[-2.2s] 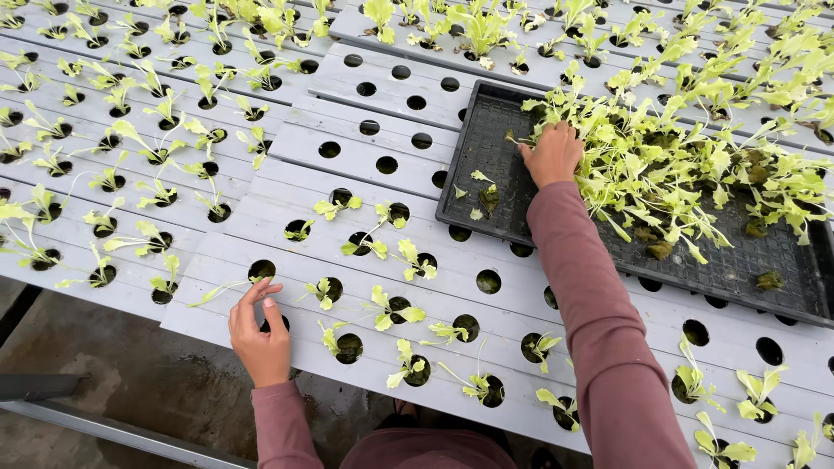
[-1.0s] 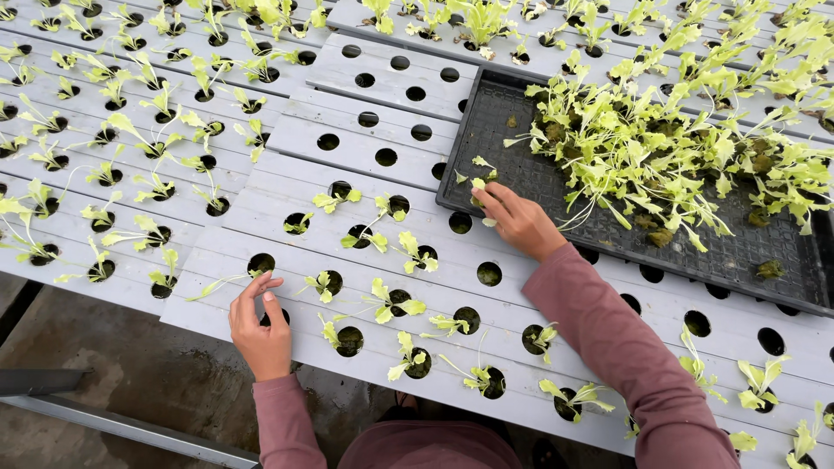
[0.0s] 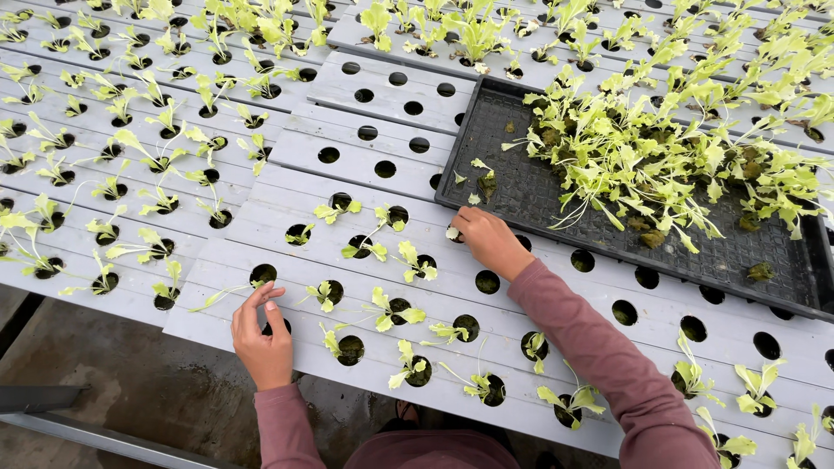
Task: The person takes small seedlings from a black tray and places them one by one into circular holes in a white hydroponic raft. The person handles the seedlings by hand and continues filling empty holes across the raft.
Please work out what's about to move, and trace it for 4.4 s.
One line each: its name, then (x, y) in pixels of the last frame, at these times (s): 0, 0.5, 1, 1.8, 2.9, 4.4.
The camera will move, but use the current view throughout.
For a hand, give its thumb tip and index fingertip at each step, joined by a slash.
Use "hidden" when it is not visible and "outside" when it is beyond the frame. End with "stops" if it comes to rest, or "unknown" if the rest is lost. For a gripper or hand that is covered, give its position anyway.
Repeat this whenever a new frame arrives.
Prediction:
long-leaved lettuce seedling: hidden hidden hidden (558, 135) (490, 277) (497, 284)
right hand: (473, 231)/(462, 231) (503, 200)/(490, 184) (578, 124)/(566, 120) (547, 140)/(563, 128) (493, 291)/(488, 273) (519, 171)/(545, 172)

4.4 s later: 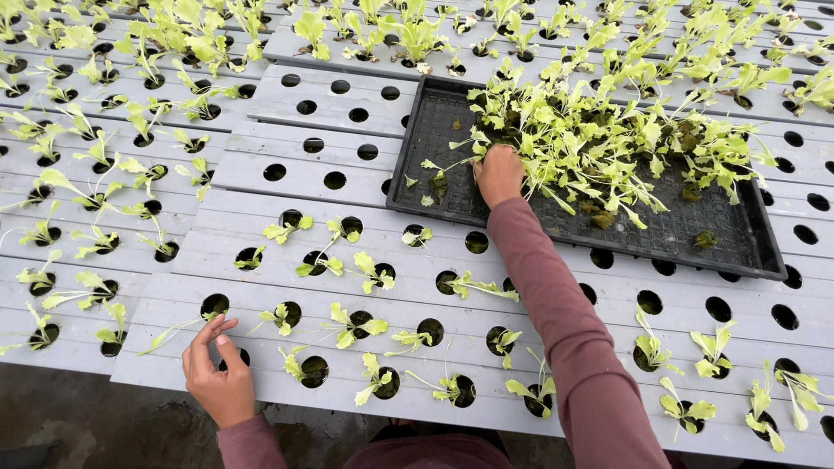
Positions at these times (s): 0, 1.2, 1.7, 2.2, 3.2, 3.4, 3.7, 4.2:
black plastic seedling tray: (584, 175) (584, 175) (584, 175) (584, 175) (584, 175) (584, 175) (584, 175) (591, 159)
small thin-stemmed lettuce seedling: (478, 159) (536, 214) (525, 206) (478, 244) stops
right hand: (470, 167)/(495, 165) (551, 214)/(542, 197) (512, 208)/(520, 189) (495, 254)/(476, 239) (498, 240)/(487, 229) (522, 224)/(509, 214) (506, 221)/(501, 202) (483, 211)/(496, 211)

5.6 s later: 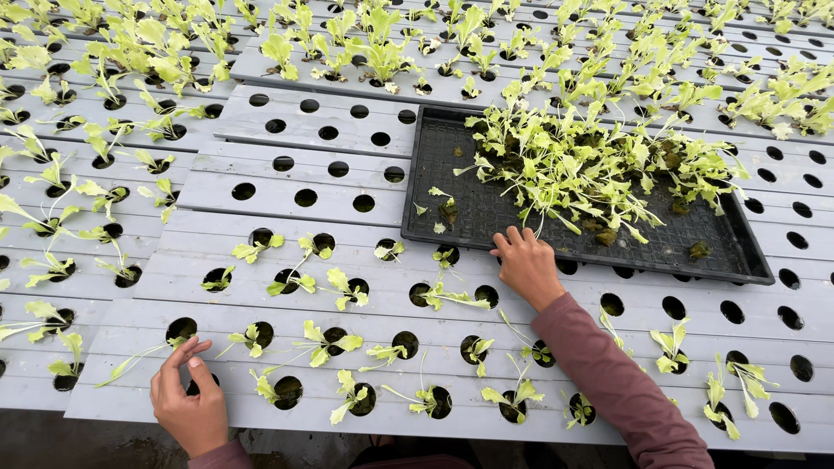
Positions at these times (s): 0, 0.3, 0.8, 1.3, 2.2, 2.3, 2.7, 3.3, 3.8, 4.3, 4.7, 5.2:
black plastic seedling tray: (581, 191) (560, 189) stops
slender lettuce seedling: hidden hidden hidden (462, 156) (515, 247) (512, 269) (483, 293) (482, 296) stops
lettuce seedling with forked leaves: hidden hidden hidden hidden hidden hidden hidden hidden hidden hidden (466, 135) (418, 233)
left hand: (192, 362)/(197, 342) (192, 362)/(197, 342) (186, 365)/(191, 345) (181, 367)/(187, 345) (353, 318)/(370, 303) (379, 317)/(405, 293) (462, 311)/(467, 292) (433, 315)/(437, 306) (435, 308)/(440, 298) (430, 224)/(454, 210) (428, 216)/(447, 203) (408, 216)/(432, 202)
right hand: (495, 246)/(504, 245) (466, 241)/(477, 244) (503, 155)/(490, 153) (446, 146)/(471, 137) (518, 265)/(513, 255) (514, 288)/(510, 269) (488, 306)/(485, 290) (494, 305)/(482, 289) (529, 270)/(507, 262) (487, 157)/(487, 160) (461, 153)/(469, 147) (485, 145)/(495, 126)

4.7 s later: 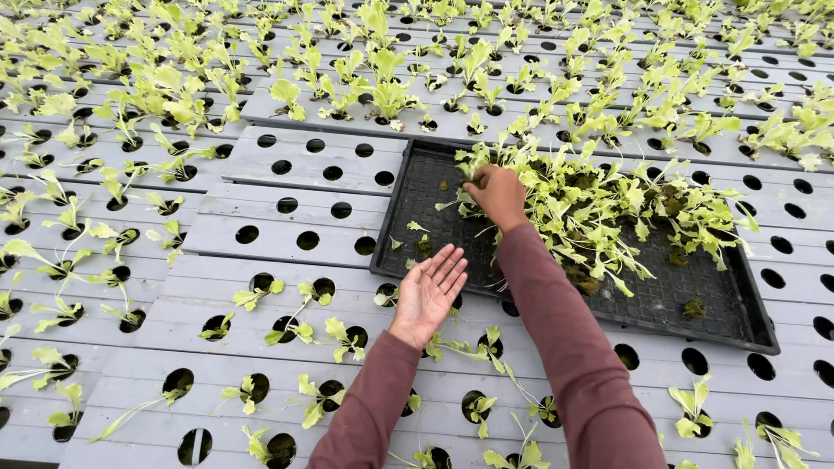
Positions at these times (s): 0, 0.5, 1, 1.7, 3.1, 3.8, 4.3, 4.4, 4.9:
lettuce seedling with forked leaves: (472, 173) (419, 275) (422, 275) (422, 274) (449, 331) (464, 334) (501, 340) (515, 345) (569, 352)
long-stemmed lettuce seedling: hidden hidden (461, 161) (470, 144) (520, 307) stops
left hand: (430, 259)/(450, 246) (410, 259)/(434, 245) (407, 259)/(439, 247) (414, 268)/(432, 258) (436, 338)/(439, 318) (460, 345)/(456, 316) (498, 355)/(494, 325) (510, 358)/(504, 328) (487, 349)/(493, 330)
right hand: (466, 191)/(475, 184) (491, 181)/(501, 162) (475, 177)/(469, 152) (464, 155)/(472, 144) (529, 312)/(523, 295) (515, 309)/(512, 296) (511, 370)/(508, 324) (515, 361)/(518, 333) (583, 360)/(579, 338)

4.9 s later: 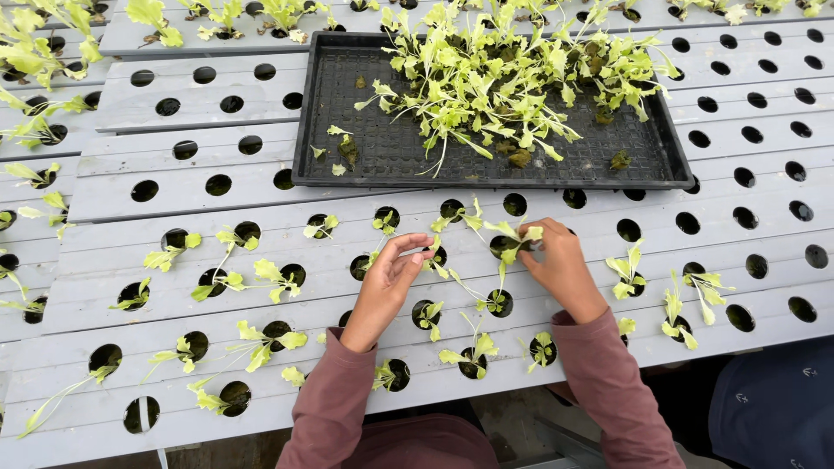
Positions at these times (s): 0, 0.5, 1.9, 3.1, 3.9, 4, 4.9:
narrow-leaved lettuce seedling: hidden hidden (528, 146) (541, 161) (556, 214) (571, 221) (555, 244)
left hand: (420, 256)/(426, 237) (413, 251)/(427, 239) (395, 243)/(409, 237) (391, 250)/(412, 245) (453, 265)/(469, 259) (473, 261)/(487, 252) (462, 155)/(467, 151)
right hand: (525, 252)/(519, 231) (508, 253)/(505, 237) (516, 142)/(539, 150) (534, 170)/(549, 161) (558, 228)/(557, 208) (575, 226)/(573, 209) (571, 249)/(566, 242)

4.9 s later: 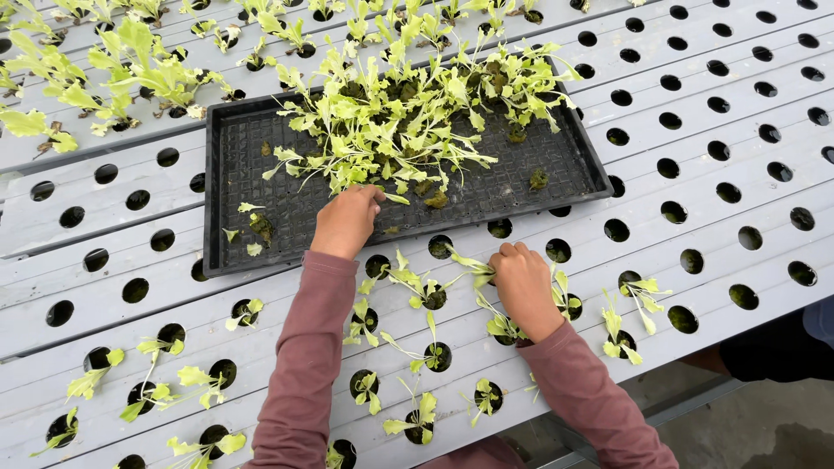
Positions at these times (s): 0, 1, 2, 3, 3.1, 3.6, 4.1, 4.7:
small lettuce seedling: (379, 195) (378, 169) (438, 246) (452, 240) (453, 240) (450, 240) (451, 243) (441, 245)
left hand: (373, 208)/(379, 202) (389, 176)/(373, 158) (424, 256)/(421, 242) (441, 247)/(439, 239) (443, 251)/(438, 237) (451, 257)/(432, 247) (448, 255)/(440, 253) (426, 232)/(429, 226)
right hand: (506, 276)/(499, 271) (532, 292)/(528, 277) (487, 209)/(489, 203) (490, 276)/(489, 265) (489, 275)/(489, 263) (488, 274)/(489, 265) (486, 273)/(485, 264) (489, 275)/(475, 257)

